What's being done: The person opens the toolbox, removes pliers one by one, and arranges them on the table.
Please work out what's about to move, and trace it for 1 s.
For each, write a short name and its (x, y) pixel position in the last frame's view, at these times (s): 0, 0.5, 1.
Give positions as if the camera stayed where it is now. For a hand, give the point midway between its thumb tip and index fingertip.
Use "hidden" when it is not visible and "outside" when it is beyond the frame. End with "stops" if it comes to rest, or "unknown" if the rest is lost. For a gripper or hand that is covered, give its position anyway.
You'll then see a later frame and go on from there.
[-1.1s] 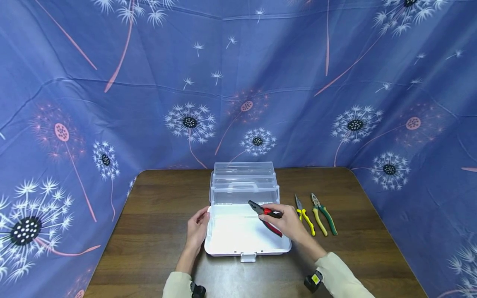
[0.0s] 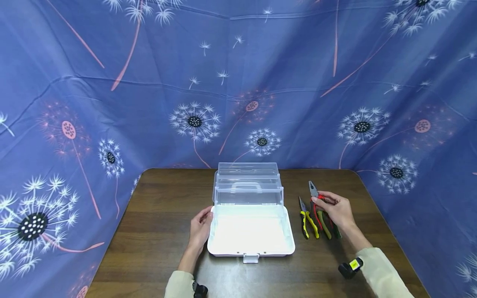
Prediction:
red and black handled pliers: (318, 201) (335, 204) (344, 207)
right hand: (321, 197) (339, 198) (348, 204)

